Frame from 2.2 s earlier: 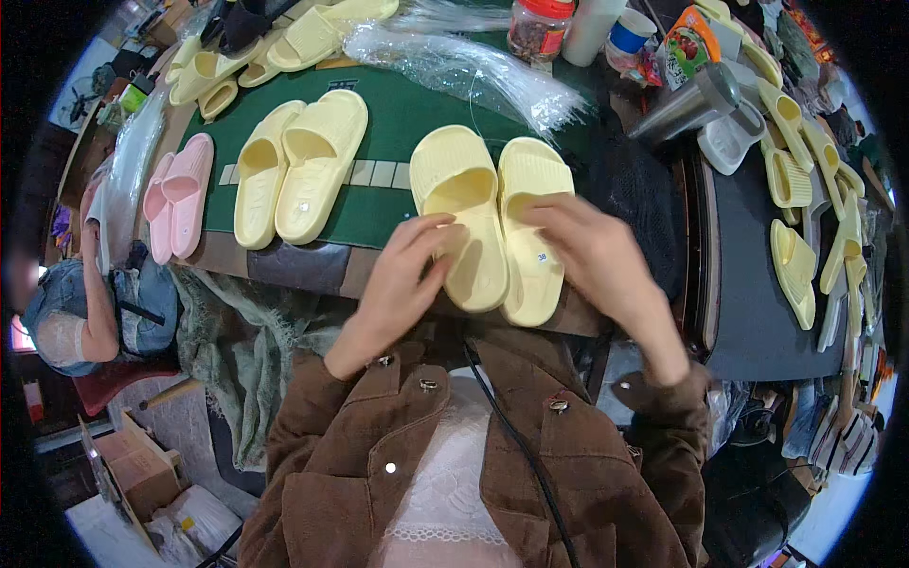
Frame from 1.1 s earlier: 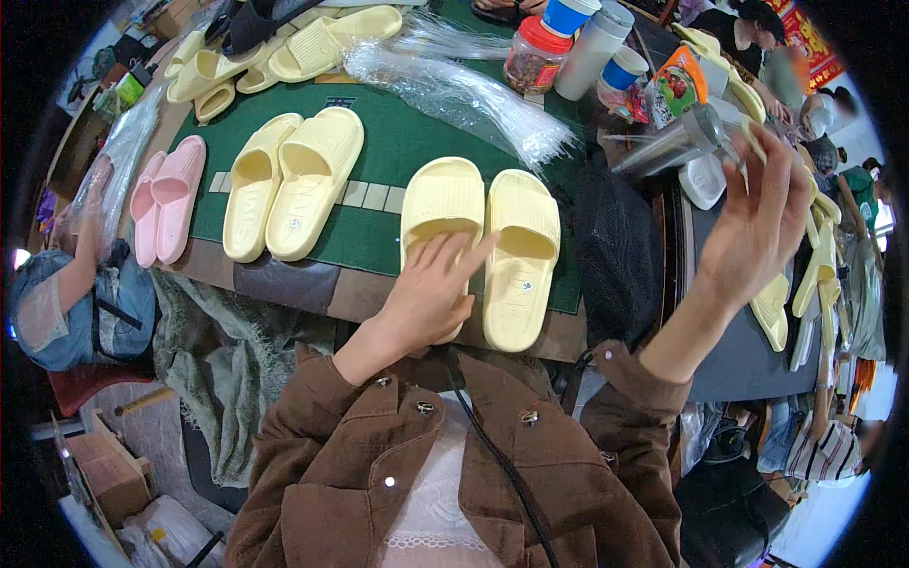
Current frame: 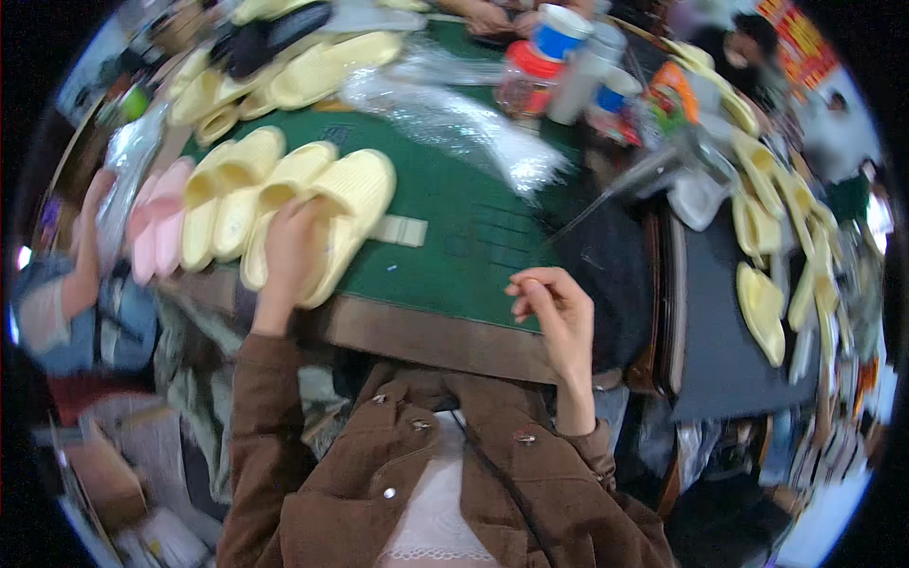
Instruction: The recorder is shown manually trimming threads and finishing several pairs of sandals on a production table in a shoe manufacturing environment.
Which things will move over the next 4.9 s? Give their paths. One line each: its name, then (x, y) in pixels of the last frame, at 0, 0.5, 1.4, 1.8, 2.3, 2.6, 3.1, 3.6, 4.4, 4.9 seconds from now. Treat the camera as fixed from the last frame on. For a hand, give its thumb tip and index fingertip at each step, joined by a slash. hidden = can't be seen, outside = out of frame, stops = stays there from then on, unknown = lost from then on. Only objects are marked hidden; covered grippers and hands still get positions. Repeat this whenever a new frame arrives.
yellow slide sandal: (283, 203) (259, 193) (265, 207) stops
yellow slide sandal: (342, 220) (310, 210) (315, 216) stops
yellow slide sandal: (760, 310) (760, 310) (739, 321) (719, 333) (721, 315) (719, 320) (711, 340) (508, 354) (422, 278) (447, 286)
yellow slide sandal: (756, 224) (756, 224) (756, 224) (756, 224) (756, 224) (731, 251) (725, 272) (559, 248) (491, 286) (513, 306)
thin clear plastic tie: (571, 227) hidden hidden (716, 389) hidden hidden hidden hidden hidden (466, 336)
left hand: (312, 227)/(321, 205) (279, 214)/(286, 193) (399, 285)/(417, 274) (403, 288)/(421, 277) (405, 293)/(422, 282) (406, 294)/(421, 282) (408, 294)/(422, 283) (400, 297)/(403, 270) (391, 273)/(397, 241) (438, 302)/(446, 258)
right hand: (526, 281)/(513, 278) (825, 362)/(825, 345) (757, 330)/(755, 323) (742, 336)/(738, 324) (753, 304)/(758, 284) (744, 289)/(757, 261) (733, 321)/(739, 300) (578, 321)/(593, 306) (528, 268)/(537, 262) (544, 314)/(539, 302)

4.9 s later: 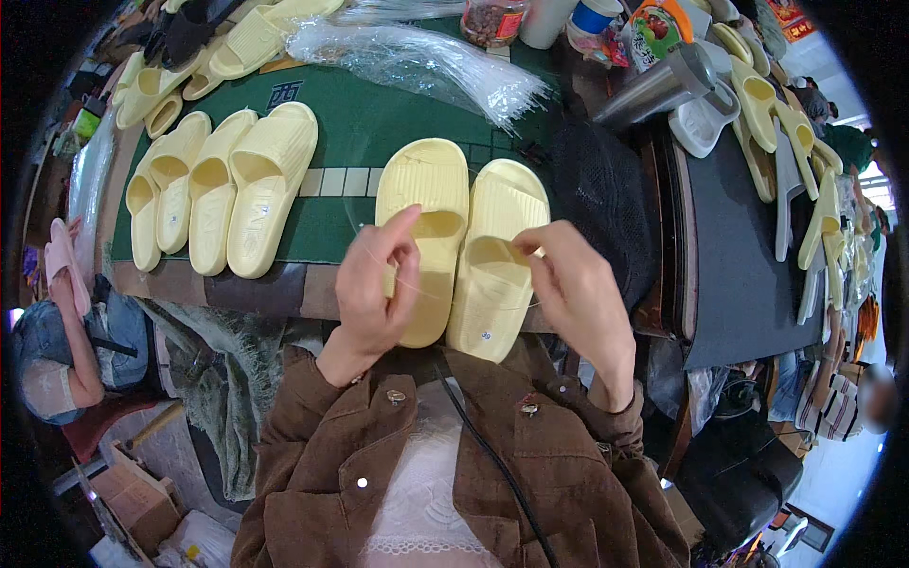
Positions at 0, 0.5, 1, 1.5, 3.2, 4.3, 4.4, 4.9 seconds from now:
thin clear plastic tie: (447, 294) (406, 278) (360, 260) (406, 388) (472, 137) (495, 135) (491, 131) (487, 140)
left hand: (411, 258)/(412, 207) (497, 345)/(526, 310) (296, 225)/(327, 200) (351, 277)/(355, 268) (472, 269)/(442, 227) (476, 242)/(452, 234) stops
right hand: (536, 259)/(529, 246) (521, 283)/(525, 274) (530, 362)/(502, 352) (497, 335)/(485, 328) (475, 285)/(481, 247) (502, 145)/(502, 131) (490, 141)/(494, 129) (474, 147)/(469, 142)

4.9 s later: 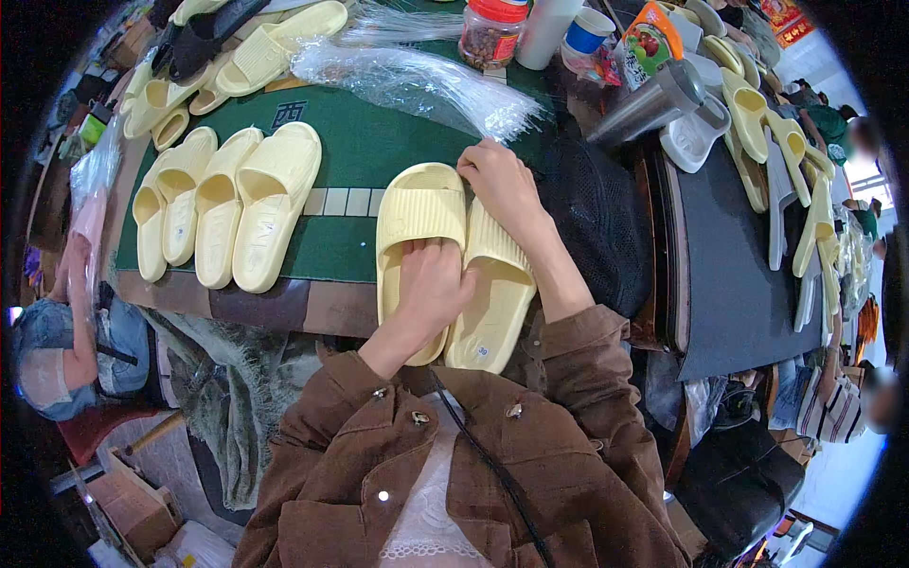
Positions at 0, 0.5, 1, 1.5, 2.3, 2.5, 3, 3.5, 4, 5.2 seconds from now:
yellow slide sandal: (420, 248) (426, 272) (426, 272) (426, 272) (426, 272) (426, 272) (426, 272) (426, 272) (440, 269) (459, 274)
yellow slide sandal: hidden hidden hidden hidden hidden hidden (822, 253) (822, 253) (822, 253) (810, 298)
thin clear plastic tie: (483, 162) (478, 172) (472, 183) (474, 176) (472, 184) (474, 191) (474, 177) hidden hidden hidden
thin clear plastic tie: hidden hidden hidden hidden hidden hidden hidden hidden (633, 259) (703, 300)
left hand: (472, 266)/(449, 258) (437, 205)/(440, 180) (463, 185)/(462, 182) (455, 179)/(459, 177) (464, 185)/(463, 182) (464, 188)/(464, 183) (461, 185)/(463, 180) (462, 188)/(466, 177) (455, 184)/(463, 162) (456, 183)/(467, 177)
right hand: (472, 168)/(467, 163) (454, 194)/(453, 190) (481, 181)/(477, 182) (500, 173)/(488, 156) (479, 186)/(476, 180) (480, 186)/(480, 179) (484, 180)/(482, 161) (471, 184)/(458, 156) (753, 250)/(714, 245) (818, 304)/(815, 286)

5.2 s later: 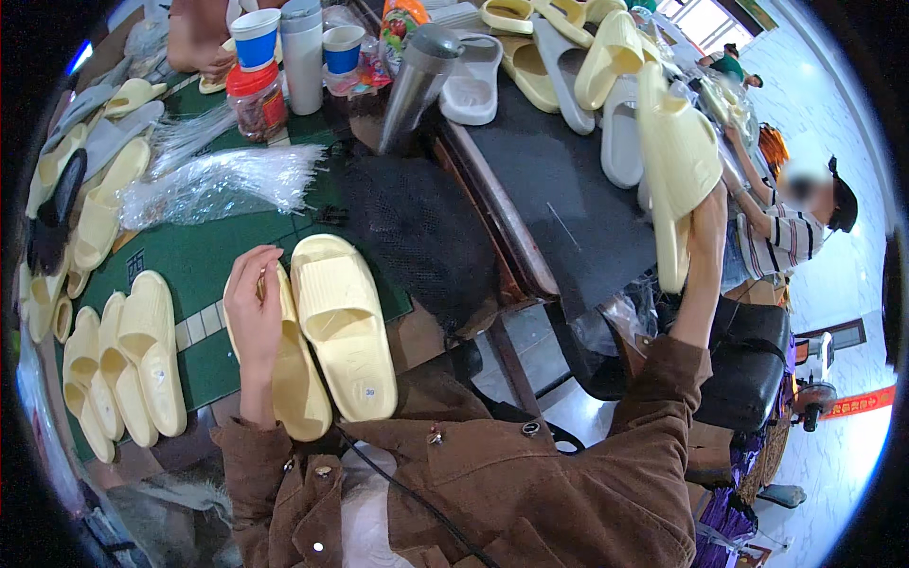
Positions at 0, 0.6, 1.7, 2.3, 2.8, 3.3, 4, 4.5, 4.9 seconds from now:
yellow slide sandal: (291, 348) (265, 344) (107, 385) (82, 404) stops
yellow slide sandal: (342, 324) (342, 324) (146, 359) (101, 384) stops
yellow slide sandal: (676, 163) (531, 230) (351, 350) (239, 342) (254, 343) (241, 351) stops
yellow slide sandal: hidden (573, 172) (329, 255) (290, 293) (311, 316) (302, 325) stops
thin clear plastic tie: (567, 230) hidden hidden (272, 315) hidden hidden (311, 373) (226, 385) (369, 426)
left hand: (269, 264)/(276, 254) (278, 338)/(282, 316) (137, 389)/(126, 364) (137, 365)/(124, 346) (246, 327)/(221, 304) (243, 353)/(241, 332) (304, 414)/(299, 391) (288, 422)/(281, 418) (326, 420)/(315, 418)
right hand: (692, 163)/(680, 149) (606, 209)/(628, 175) (372, 315)/(352, 276) (307, 300)/(284, 283) (343, 264)/(332, 259) (516, 311)/(430, 211) (361, 338)/(341, 354) (382, 303)/(355, 305) (329, 335)/(311, 317)

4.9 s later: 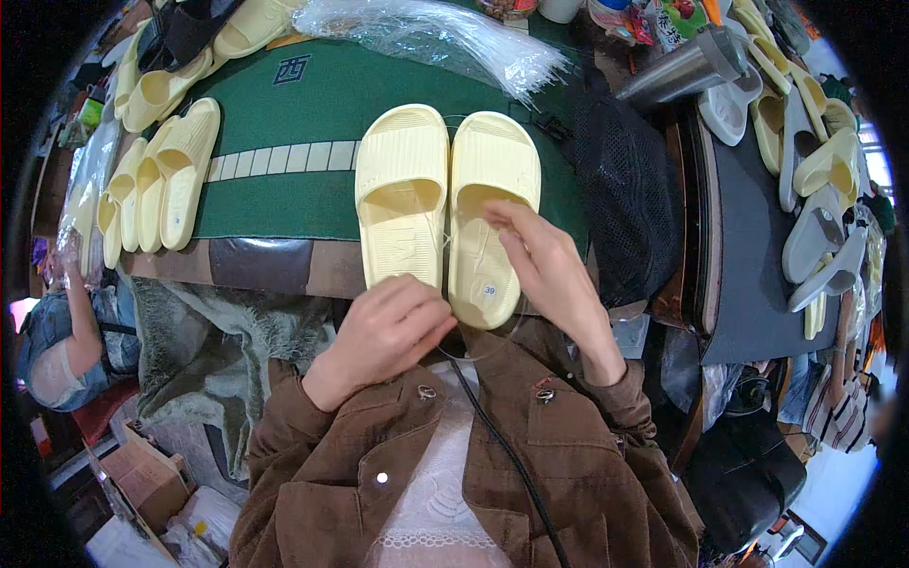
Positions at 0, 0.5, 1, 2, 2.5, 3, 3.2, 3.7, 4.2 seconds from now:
yellow slide sandal: (402, 203) (401, 203) (404, 201) (407, 200) (413, 211) (413, 212) (414, 217) (414, 236) (414, 236)
thin clear plastic tie: (490, 352) (384, 103) (413, 85) (421, 81) (423, 107) hidden hidden hidden (476, 104)
left hand: (445, 321)/(439, 315) (461, 248)/(423, 192) (465, 220)/(435, 191) (471, 209)/(439, 195) (474, 228)/(446, 210) (462, 225)/(443, 222) (445, 241)/(435, 229) (470, 112)/(472, 88) (455, 125)/(458, 120)
right hand: (502, 240)/(490, 211) (470, 202)/(469, 193) (467, 203)/(467, 197) (450, 71)/(448, 72) (438, 97)/(432, 98) (455, 106)/(447, 106) (451, 111)/(442, 111) (481, 91)/(471, 88) (504, 102)/(494, 97)

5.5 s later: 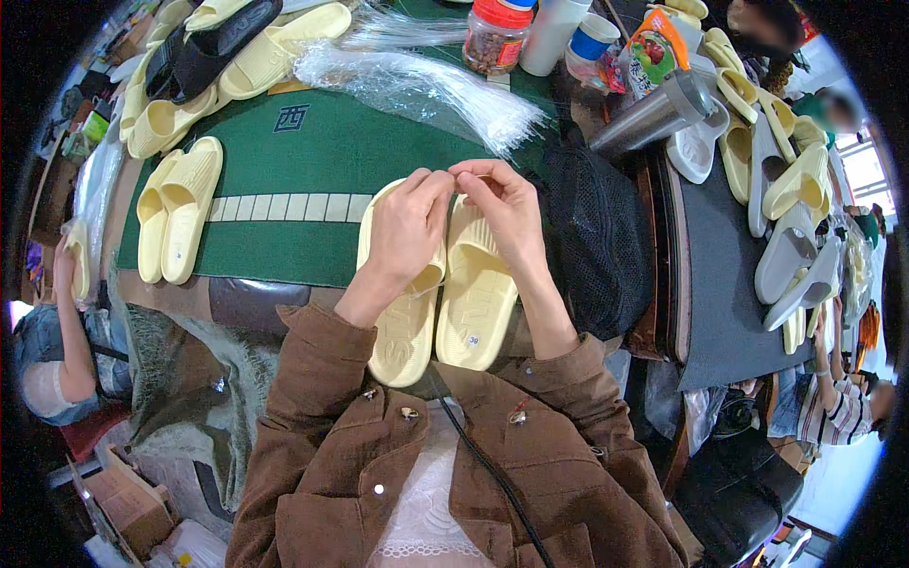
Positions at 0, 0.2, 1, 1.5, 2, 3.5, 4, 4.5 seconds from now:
yellow slide sandal: (405, 287) (405, 287) (415, 285) (417, 284) (415, 287) (399, 266) (283, 222) (165, 211)
yellow slide sandal: (479, 278) (479, 278) (479, 278) (479, 278) (479, 278) (479, 278) (362, 207) (207, 187)
gray slide sandal: (785, 253) (785, 253) (785, 253) (782, 252) (801, 249) (743, 218) (762, 238) (752, 284)
gray slide sandal: (805, 284) (805, 284) (805, 284) (802, 284) (822, 289) (786, 191) (796, 217) (787, 284)
left hand: (440, 191)/(449, 186) (443, 188)/(448, 181) (441, 189)/(447, 167) (439, 189)/(447, 174) (441, 191)/(449, 177) (451, 346)/(473, 298) (331, 237)/(332, 205) (187, 208)/(188, 186)
right hand: (463, 177)/(454, 167) (454, 181)/(443, 162) (810, 293)/(797, 272) (812, 264)/(810, 273) (824, 278)/(830, 280) (772, 223)/(778, 223) (788, 254)/(786, 256) (799, 310)/(795, 285)

